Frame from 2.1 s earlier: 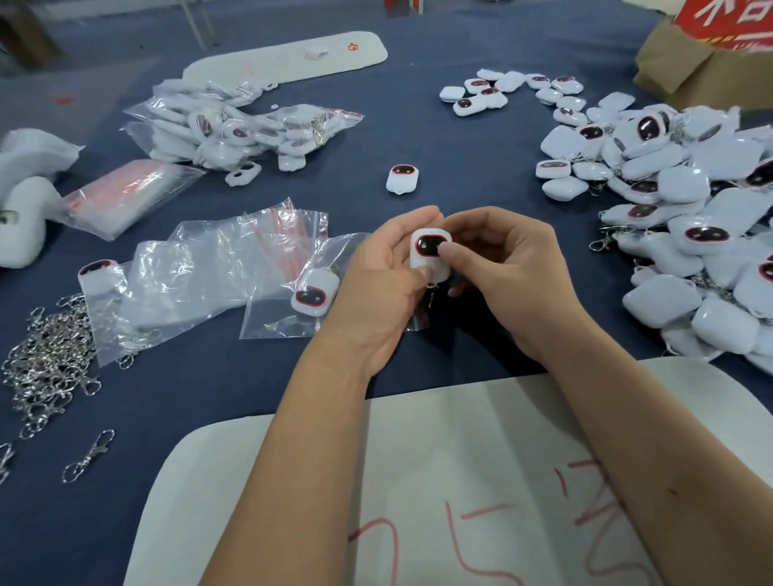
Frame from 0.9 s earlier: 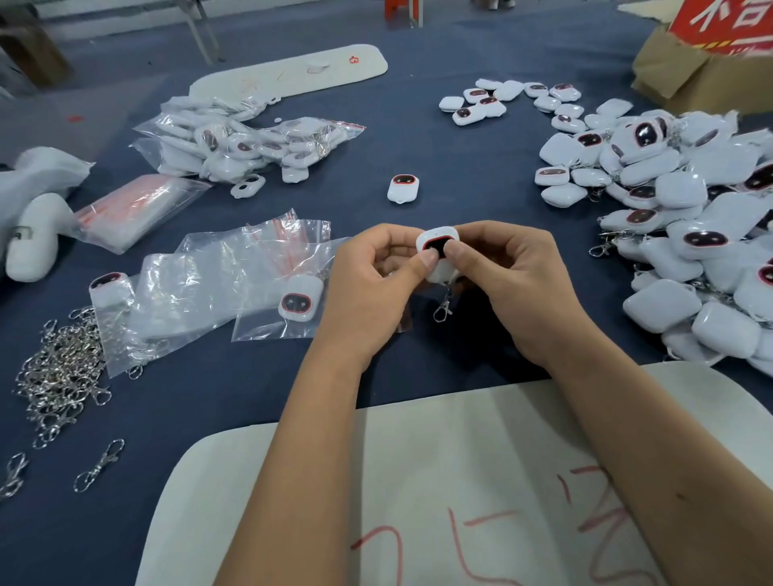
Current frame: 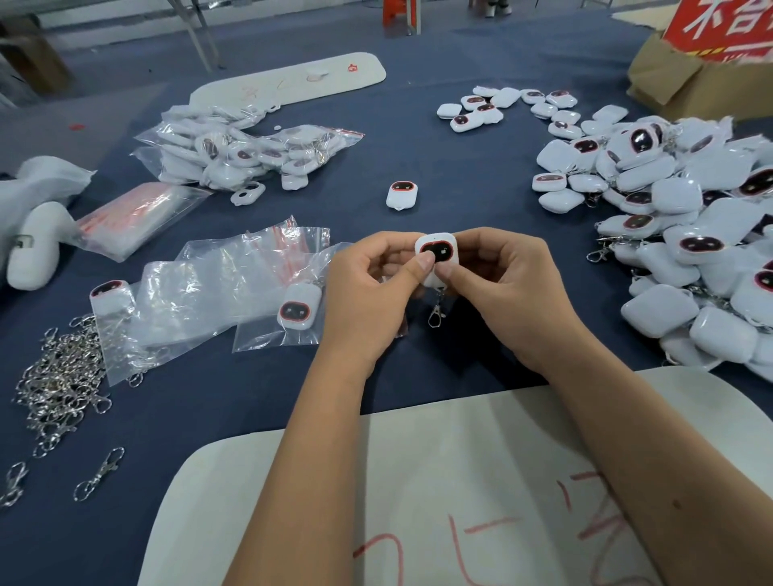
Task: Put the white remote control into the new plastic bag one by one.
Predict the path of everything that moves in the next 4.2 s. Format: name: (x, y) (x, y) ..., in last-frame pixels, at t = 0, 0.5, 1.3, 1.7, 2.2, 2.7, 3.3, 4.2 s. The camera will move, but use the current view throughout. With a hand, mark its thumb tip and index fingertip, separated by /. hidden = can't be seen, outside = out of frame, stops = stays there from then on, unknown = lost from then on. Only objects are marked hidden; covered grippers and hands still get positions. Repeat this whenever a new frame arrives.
white remote control with key clip: (436, 257) (436, 251) (407, 269) (435, 262) (426, 273) (438, 265) (415, 265) hidden
clear zip plastic bag: (296, 302) (296, 302) (293, 307) (323, 302) (330, 300) (342, 291) (344, 298) (335, 294)
left hand: (427, 257)/(431, 246) (419, 241)/(423, 240) (373, 273)/(380, 286) (396, 282)/(399, 288) (399, 290)/(412, 281) (380, 278)/(393, 258) (386, 283)/(396, 267) (398, 246)/(410, 214)
right hand: (440, 266)/(434, 250) (445, 260)/(437, 236) (421, 295)/(426, 275) (475, 236)/(469, 249) (433, 276)/(429, 245) (443, 260)/(444, 229) (426, 261)/(422, 245) (434, 297)/(401, 266)

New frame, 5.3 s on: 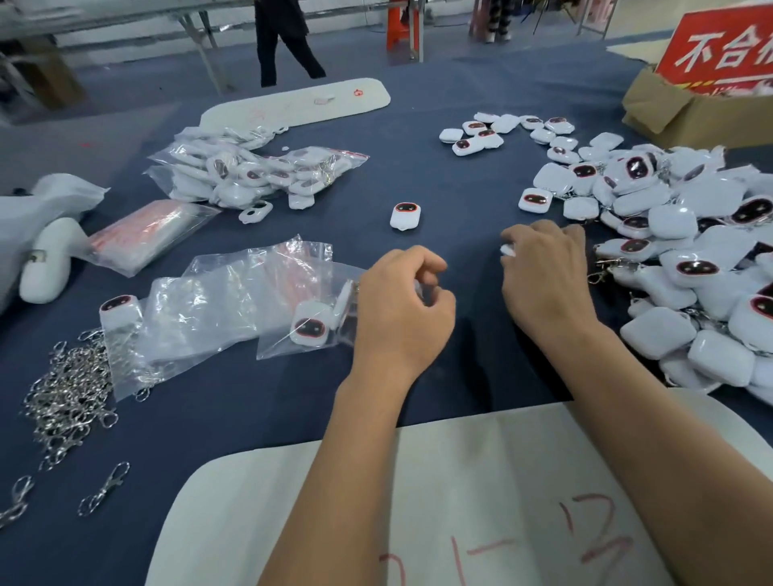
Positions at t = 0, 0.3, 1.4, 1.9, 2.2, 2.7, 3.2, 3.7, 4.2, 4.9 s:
white remote control with key clip: (512, 250) (453, 278) (432, 276) (433, 275) (432, 259) (595, 145) hidden hidden hidden hidden
white remote control with key clip: (535, 201) (535, 201) (535, 201) (535, 201) (535, 201) (535, 201) (535, 201) (538, 198) (472, 250) (425, 280)
left hand: (432, 291)/(445, 273) (418, 274)/(438, 275) (406, 264)/(426, 262) (415, 264)/(426, 263) (410, 258)/(418, 253) (560, 173)/(567, 175) (723, 70)/(730, 73) (535, 192)/(525, 198) (476, 250)/(473, 256) (398, 278)/(402, 271)
right hand: (513, 250)/(509, 238) (459, 245)/(450, 261) (448, 271)/(432, 252) (451, 271)/(437, 249) (434, 276)/(427, 282) (571, 170)/(574, 171) (714, 67)/(705, 63) (640, 117)/(626, 118) (488, 234)/(468, 232) (443, 283)/(425, 258)

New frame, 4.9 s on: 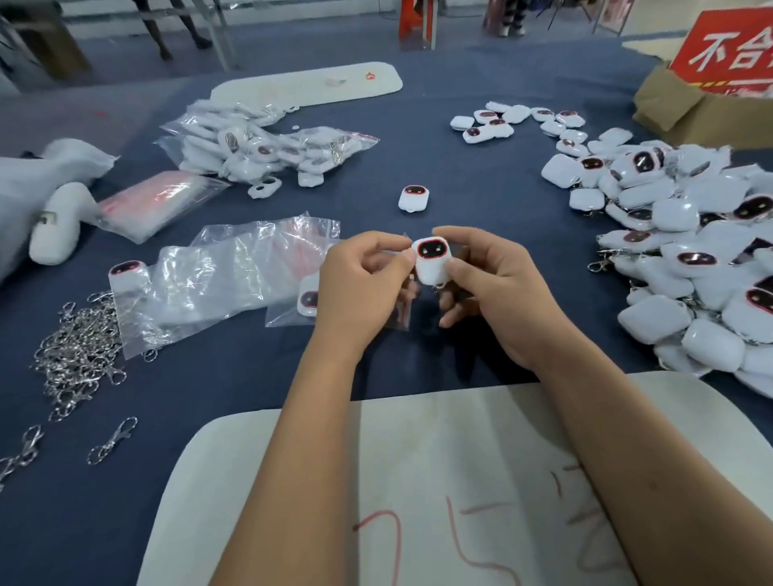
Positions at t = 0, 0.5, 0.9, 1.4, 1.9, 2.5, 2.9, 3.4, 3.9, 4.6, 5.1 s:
clear zip plastic bag: (312, 288) (312, 288) (312, 288) (312, 288) (312, 288) (312, 288) (312, 288) (312, 288) (312, 288) (341, 288) (354, 285)
white remote control with key clip: (431, 260) (472, 238) (452, 257) (449, 258) (447, 253) (447, 253) (444, 253) (447, 245) (507, 226) (455, 242) (452, 255)
left hand: (404, 255)/(409, 249) (467, 245)/(455, 220) (431, 248)/(442, 254) (442, 247)/(448, 255) (437, 243)/(439, 245) (447, 260)/(443, 250) (451, 264)/(442, 251) (449, 252)/(440, 244) (456, 262)/(459, 248) (410, 265)/(410, 273) (414, 267)/(418, 274)
right hand: (448, 263)/(433, 237) (474, 244)/(464, 224) (471, 244)/(446, 243) (469, 243)/(450, 235) (460, 247)/(448, 226) (458, 245)/(450, 241) (457, 247)/(446, 242) (454, 241)/(444, 239) (513, 214)/(515, 220) (470, 235)/(464, 226) (460, 249)/(456, 242)

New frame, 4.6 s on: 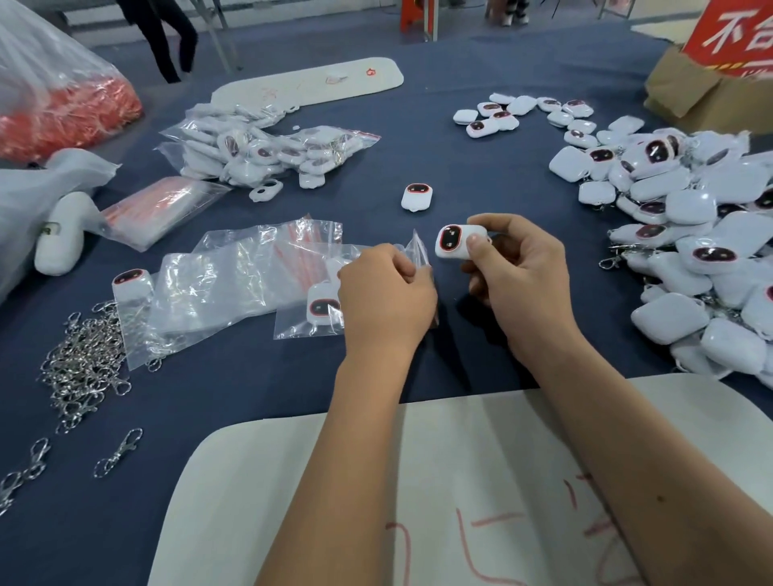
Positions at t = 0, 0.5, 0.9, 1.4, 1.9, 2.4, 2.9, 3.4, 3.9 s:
clear zip plastic bag: (344, 292) (357, 289) (361, 284) (363, 282) (377, 284) (355, 288) stops
white remote control with key clip: (460, 242) (457, 255) (450, 243) (424, 264) (398, 285) stops
white remote control with key clip: (643, 234) (643, 234) (643, 234) (643, 234) (643, 234) (555, 240) (471, 245) (458, 252) (458, 265)
left hand: (414, 266)/(414, 275) (418, 268)/(423, 276) (432, 247)/(436, 259) (445, 236)/(456, 247) (487, 247)/(500, 241) (502, 276)/(493, 271) (430, 243)/(437, 233) (439, 267)/(446, 289) (434, 255)/(447, 259)
right hand: (476, 234)/(469, 225) (465, 249)/(461, 242) (453, 244)/(462, 239) (460, 264)/(427, 236) (485, 250)/(473, 224) (549, 260)/(557, 227) (488, 228)/(473, 229) (470, 237)/(458, 233) (474, 236)/(456, 240)

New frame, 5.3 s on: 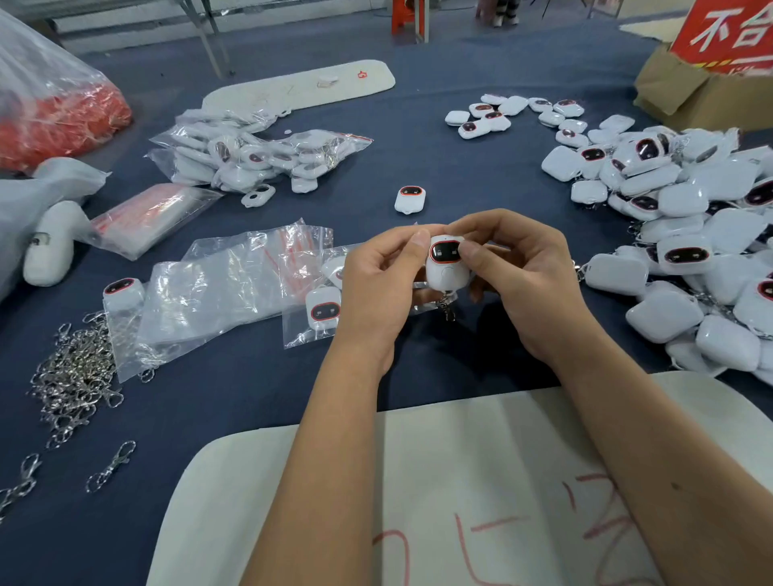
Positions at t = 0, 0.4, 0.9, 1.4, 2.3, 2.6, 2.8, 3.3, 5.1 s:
white remote control with key clip: (447, 262) (452, 236) (654, 80) hidden hidden hidden hidden hidden hidden
white remote control with key clip: (563, 163) (563, 163) hidden hidden hidden (454, 241) (438, 272) (438, 278) hidden
left hand: (420, 238)/(445, 235) (439, 244)/(433, 227) (628, 107)/(642, 111) (631, 108)/(647, 101) (480, 220)/(496, 212) (421, 230)/(446, 220) (407, 255)/(416, 268) (450, 293)/(427, 263) (716, 55)/(740, 32)
right hand: (461, 247)/(451, 240) (467, 228)/(454, 238) (645, 97)/(648, 103) (734, 62)/(748, 39) (524, 216)/(507, 201) (464, 254)/(456, 223) (447, 293)/(440, 252) (460, 260)/(448, 255) (753, 57)/(740, 54)

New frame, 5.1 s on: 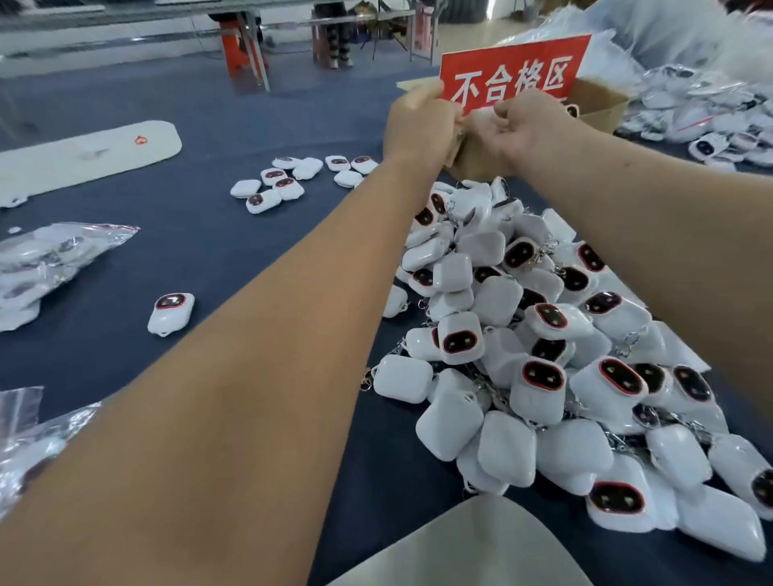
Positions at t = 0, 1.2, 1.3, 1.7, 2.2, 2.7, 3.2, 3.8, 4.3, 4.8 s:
white remote control with key clip: (394, 301) (192, 425) (192, 421) (187, 426) (191, 415) (190, 417) (199, 416) (211, 417) (218, 416) (217, 402)
left hand: (448, 126)/(461, 104) (98, 437)/(152, 426) (112, 445)/(147, 416) (117, 437)/(150, 433) (140, 456)/(143, 429) (152, 448)/(150, 427) (164, 434)/(164, 430) (173, 437)/(175, 429) (198, 456)/(181, 434) (176, 424)/(177, 408)
right hand: (488, 120)/(480, 116) (205, 444)/(179, 441) (198, 452)/(189, 445) (167, 462)/(196, 482) (184, 450)/(186, 457) (182, 455)/(164, 441) (192, 452)/(174, 447) (197, 421)/(186, 437) (199, 416)/(191, 445) (205, 438)/(192, 435)

